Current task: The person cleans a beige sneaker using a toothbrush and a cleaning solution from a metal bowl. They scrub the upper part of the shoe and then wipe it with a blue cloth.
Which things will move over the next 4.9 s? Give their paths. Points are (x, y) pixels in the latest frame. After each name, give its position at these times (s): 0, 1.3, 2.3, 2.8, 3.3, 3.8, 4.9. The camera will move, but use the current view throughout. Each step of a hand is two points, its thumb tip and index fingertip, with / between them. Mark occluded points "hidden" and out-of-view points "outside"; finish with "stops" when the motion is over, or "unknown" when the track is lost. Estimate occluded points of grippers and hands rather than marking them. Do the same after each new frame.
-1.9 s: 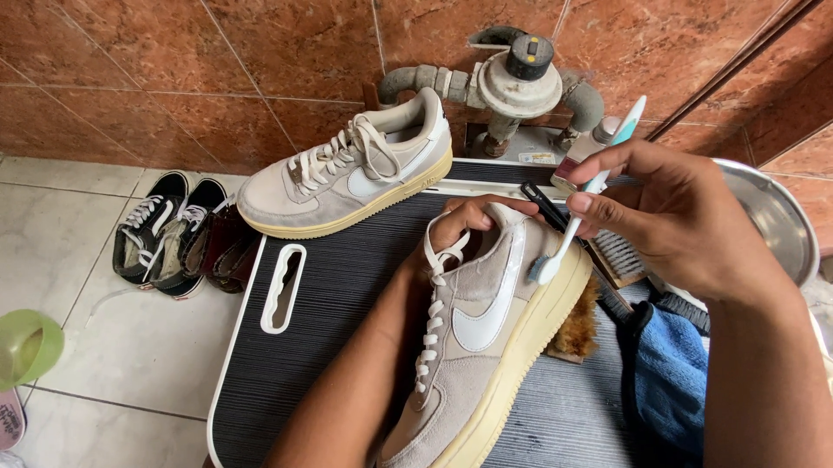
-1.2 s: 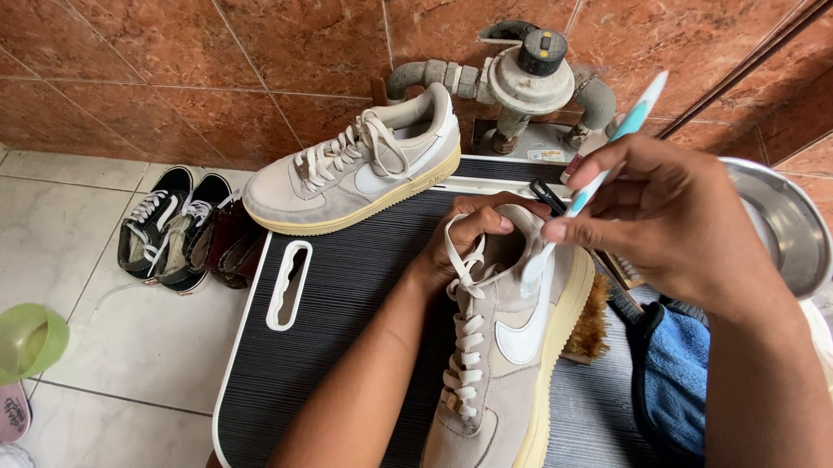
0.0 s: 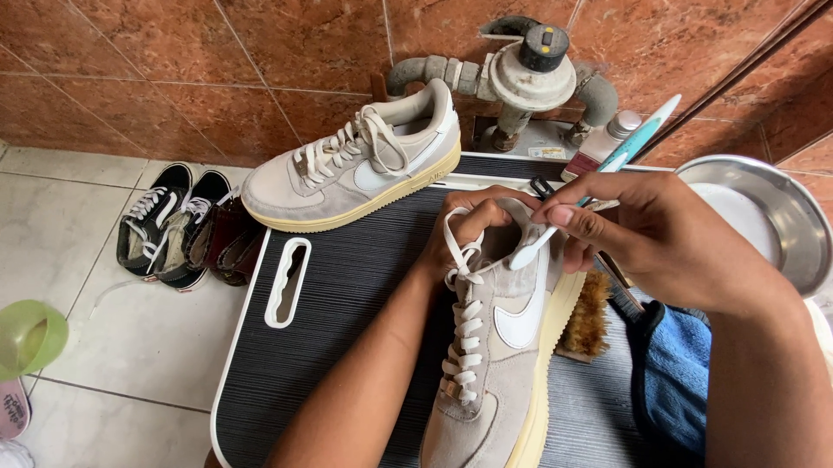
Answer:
beige Nike sneaker: (501, 335) (483, 331) (498, 321) (520, 318) (517, 324) (515, 327) (512, 329)
white and teal toothbrush: (599, 182) (597, 218) (588, 201) (590, 215) (611, 192) (604, 200) (564, 243)
left hand: (506, 213)/(538, 213) (517, 221)/(532, 211) (494, 197)/(512, 192) (490, 194)/(512, 180) (495, 186)/(516, 188) (483, 171)/(512, 193) (482, 172)/(515, 196)
right hand: (554, 218)/(540, 230) (522, 252)/(532, 224) (571, 207)/(569, 218) (539, 203)/(579, 233) (534, 196)/(576, 197) (529, 217)/(569, 185) (505, 290)/(536, 259)

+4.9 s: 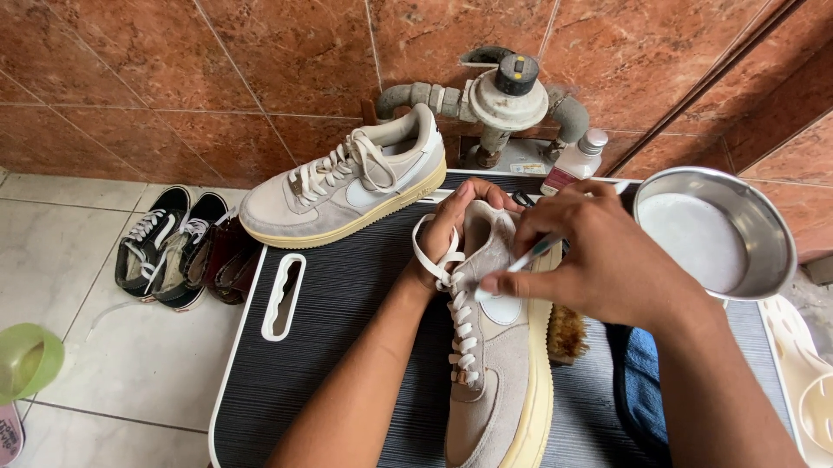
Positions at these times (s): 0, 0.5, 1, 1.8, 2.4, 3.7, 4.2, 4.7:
beige Nike sneaker: (498, 334) (500, 332) (495, 332) (495, 333) (498, 335) (485, 326) (486, 327) (478, 322)
white and teal toothbrush: (540, 250) (574, 210) (555, 234) (566, 211) (566, 221) (593, 201) (588, 212) (568, 239)
left hand: (465, 187)/(496, 208) (466, 184)/(497, 207) (463, 184)/(493, 207) (462, 186)/(500, 207) (402, 161)/(477, 184) (429, 149)/(488, 171) (423, 151)/(484, 174) (460, 166)/(506, 179)
right hand: (488, 295)/(516, 265) (503, 232)/(548, 210) (486, 270)/(532, 251) (501, 228)/(544, 219) (499, 254)/(543, 235) (520, 210)/(562, 201) (507, 234)/(535, 186) (505, 235)/(548, 229)

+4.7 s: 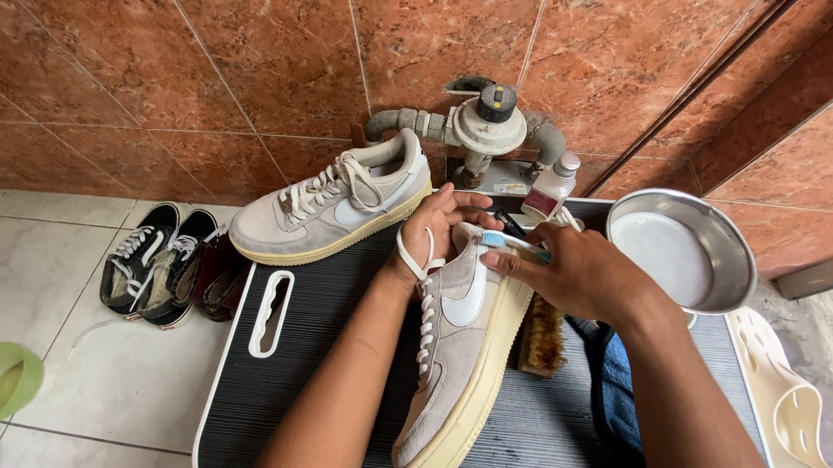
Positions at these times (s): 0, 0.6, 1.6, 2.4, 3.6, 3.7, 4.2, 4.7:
beige Nike sneaker: (463, 338) (474, 324) (474, 330) (483, 329) (481, 335) (481, 336) (480, 338) (488, 341)
white and teal toothbrush: (547, 257) (553, 232) (549, 227) (558, 222) (562, 227) (552, 234) (524, 253) (517, 254)
left hand: (445, 188)/(489, 200) (463, 215)/(461, 173) (465, 211)/(471, 174) (453, 202)/(484, 185) (448, 203)/(475, 179) (450, 204)/(476, 179) (448, 203)/(469, 176) (456, 205)/(472, 175)
right hand: (487, 254)/(529, 248) (491, 238)/(519, 200) (485, 248)/(527, 236) (489, 235)/(537, 221) (501, 242)/(542, 226) (487, 256)/(536, 245) (458, 292)/(506, 267) (457, 283)/(507, 259)

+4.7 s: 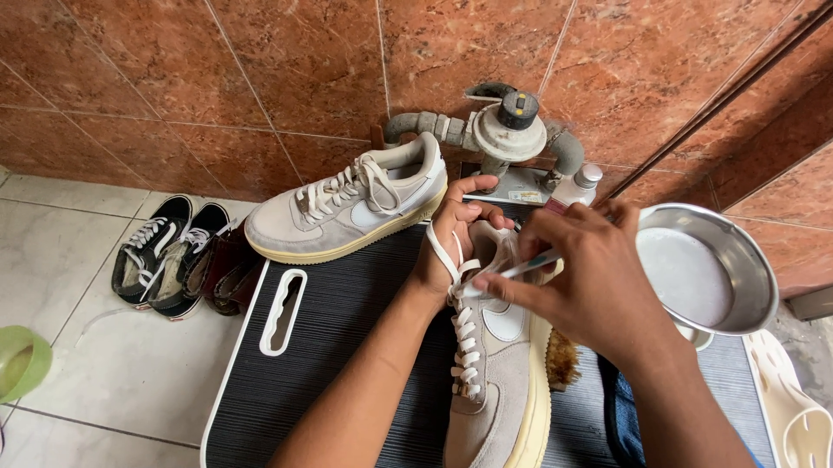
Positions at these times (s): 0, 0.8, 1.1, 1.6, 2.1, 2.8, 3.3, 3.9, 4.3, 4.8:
white and teal toothbrush: (536, 263) (581, 258) (568, 260) (577, 243) (569, 262) (557, 273) (571, 254) (553, 262) (565, 263) (579, 251)
left hand: (474, 211)/(491, 181) (474, 211)/(492, 185) (475, 210)/(494, 187) (478, 214)/(498, 188) (480, 213)/(501, 188) stops
right hand: (475, 289)/(526, 268) (517, 292)/(567, 269) (503, 300)/(549, 284) (514, 254)/(563, 251) (510, 291)/(557, 277) (493, 306)/(543, 288) (506, 277)/(561, 260) (493, 287)/(539, 273) (506, 287)/(552, 280) (515, 271)/(568, 265)

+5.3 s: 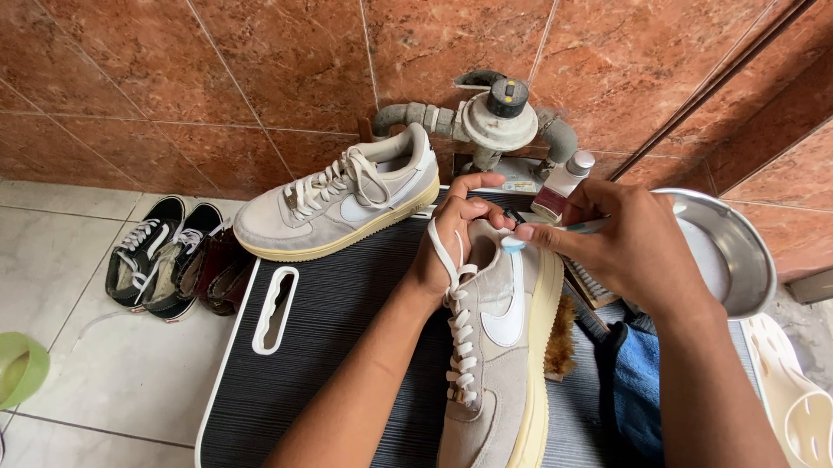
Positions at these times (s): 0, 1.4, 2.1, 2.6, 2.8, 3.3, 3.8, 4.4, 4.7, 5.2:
beige Nike sneaker: (500, 350) (496, 349) (489, 344) (489, 339) (487, 340) (486, 339) (483, 336) (487, 337) (480, 337) (480, 341)
white and teal toothbrush: (583, 227) (561, 253) (557, 249) (568, 234) (554, 254) (550, 259) (554, 235) (568, 239) (559, 242) (545, 255)
left hand: (478, 207)/(499, 180) (476, 207)/(497, 180) (473, 197)/(490, 176) (473, 199)/(489, 177) (473, 200)/(490, 176) (472, 200)/(490, 175) (466, 196)/(484, 176) (484, 233)/(476, 182) (486, 231)/(483, 189) (488, 231)/(485, 190)
right hand: (518, 235)/(573, 238) (505, 285)/(547, 269) (498, 276)/(538, 259) (508, 249)/(552, 245) (489, 281)/(529, 270) (490, 289)/(530, 271) (495, 253)/(539, 242) (512, 251)/(549, 248) (505, 254)/(537, 250) (485, 282)/(522, 267)

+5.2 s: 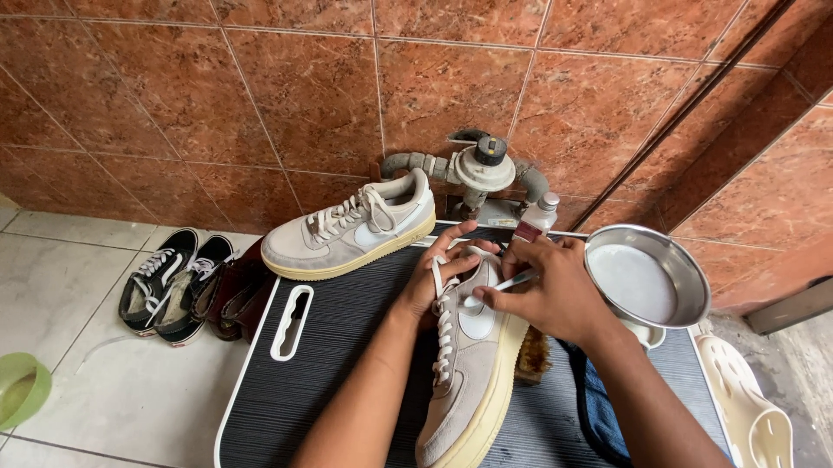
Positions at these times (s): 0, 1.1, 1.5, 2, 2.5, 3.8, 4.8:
beige Nike sneaker: (470, 356) (467, 355) (464, 355) (467, 360) (472, 362) (485, 364) (489, 365)
white and teal toothbrush: (523, 277) (526, 265) (515, 280) (536, 271) (531, 268) (558, 417) hidden
blue cloth: (600, 403) (600, 403) (600, 403) (600, 403) (600, 403) (600, 403) (556, 332)
left hand: (476, 258)/(473, 224) (461, 266)/(467, 227) (465, 265)/(469, 225) (465, 263)/(466, 225) (467, 264)/(467, 227) (476, 267)/(475, 232) (485, 261)/(496, 251)
right hand: (474, 294)/(504, 284) (475, 271)/(512, 269) (461, 292)/(498, 284) (477, 274)/(518, 274) (476, 270)/(514, 270) (616, 378)/(639, 379) (558, 299)/(551, 260)

